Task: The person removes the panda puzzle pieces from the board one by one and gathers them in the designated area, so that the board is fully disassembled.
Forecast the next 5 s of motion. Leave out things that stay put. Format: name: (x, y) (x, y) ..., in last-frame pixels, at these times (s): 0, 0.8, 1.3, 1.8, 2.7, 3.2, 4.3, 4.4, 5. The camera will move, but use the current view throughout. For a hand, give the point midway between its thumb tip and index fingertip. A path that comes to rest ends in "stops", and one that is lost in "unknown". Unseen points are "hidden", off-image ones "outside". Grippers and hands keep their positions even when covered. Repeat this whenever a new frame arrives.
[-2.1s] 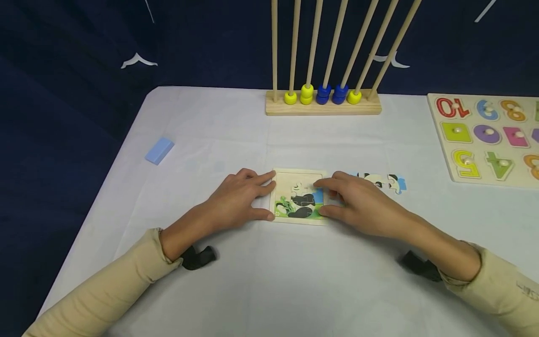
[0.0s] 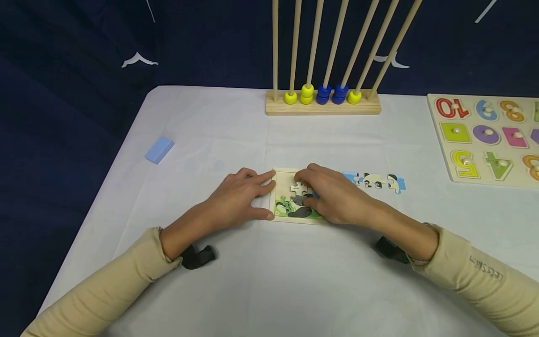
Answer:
white and black panda chest puzzle piece: (299, 193) (299, 190) (308, 188) (323, 188) (371, 202) (376, 204) (372, 202) (372, 202) hidden
right hand: (304, 193) (304, 188) (315, 186) (333, 189) (379, 203) (383, 205) (377, 203) (374, 202) (338, 201)

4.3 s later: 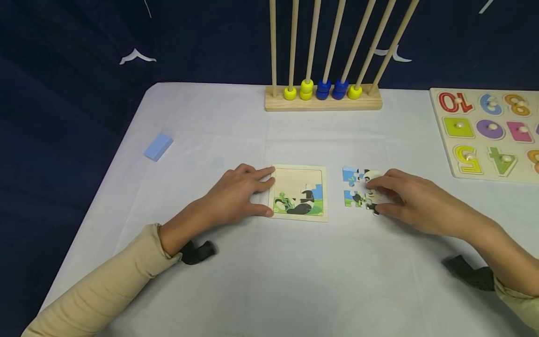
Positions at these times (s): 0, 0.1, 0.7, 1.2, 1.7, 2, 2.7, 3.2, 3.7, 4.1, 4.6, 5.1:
blue and black panda arm puzzle piece: (314, 193) (314, 193) (314, 193) (314, 193) (313, 193) (313, 193) (313, 193) (312, 193) (319, 189) (330, 188) (353, 194) (391, 199)
right hand: (377, 200) (374, 199) (337, 198) (313, 196) (313, 197) (313, 197) (318, 193) (317, 190) (323, 189) (335, 190) (357, 196) (393, 203)

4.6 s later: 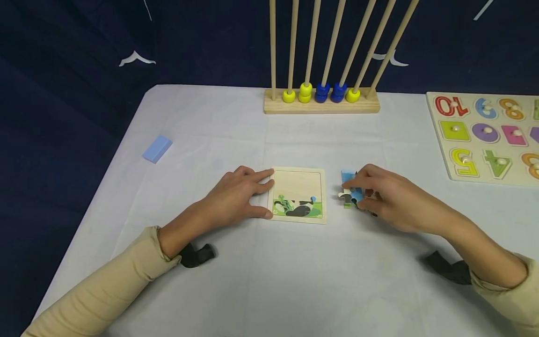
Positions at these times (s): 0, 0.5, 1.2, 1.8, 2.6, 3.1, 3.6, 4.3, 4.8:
blue and black panda arm puzzle piece: (352, 196) (389, 200) (400, 206) stops
right hand: (356, 198) (391, 204) (404, 209) (402, 209) (328, 189) (291, 208) (288, 210) (288, 205) (290, 201)

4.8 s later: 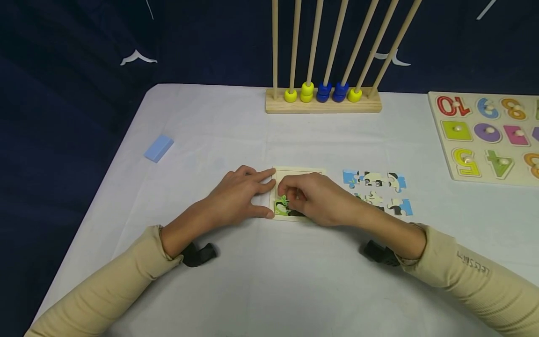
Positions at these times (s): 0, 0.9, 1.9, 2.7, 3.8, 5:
green bamboo corner puzzle piece: (282, 206) (297, 205) (342, 218) (355, 226) (354, 225) hidden
right hand: (292, 200) (308, 199) (351, 213) (364, 222) (361, 216) (306, 212)

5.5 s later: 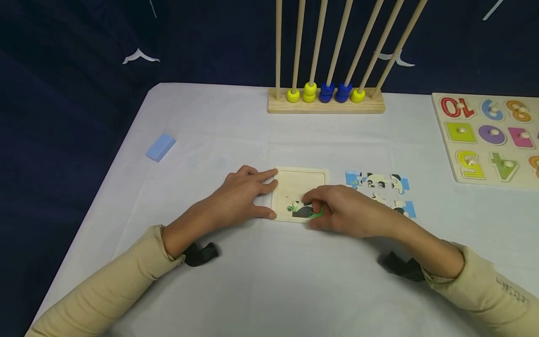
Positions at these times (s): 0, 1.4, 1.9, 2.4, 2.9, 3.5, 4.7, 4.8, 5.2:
black panda belly puzzle piece: (302, 210) (301, 209) (300, 210) (307, 210) (319, 213) (346, 217) (382, 232) stops
right hand: (311, 216) (318, 211) (316, 212) (320, 212) (332, 215) (361, 221) (397, 236) stops

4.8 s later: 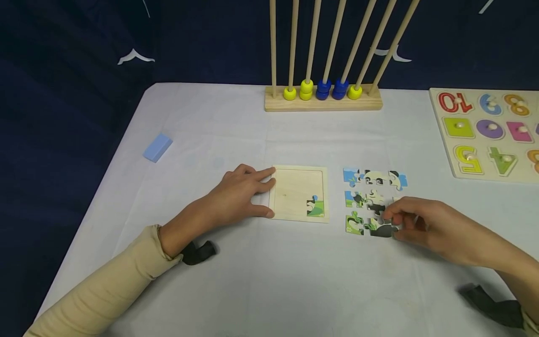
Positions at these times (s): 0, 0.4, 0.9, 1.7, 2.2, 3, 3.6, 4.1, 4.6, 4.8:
green grass corner puzzle piece: (316, 208) (316, 208) (316, 208) (316, 208) (316, 208) (315, 207) (315, 207) (315, 204) (324, 206) (327, 208)
right hand: (395, 232) (395, 230) (395, 228) (352, 211) (321, 207) (322, 209) (322, 208) (323, 205) (330, 207) (334, 210)

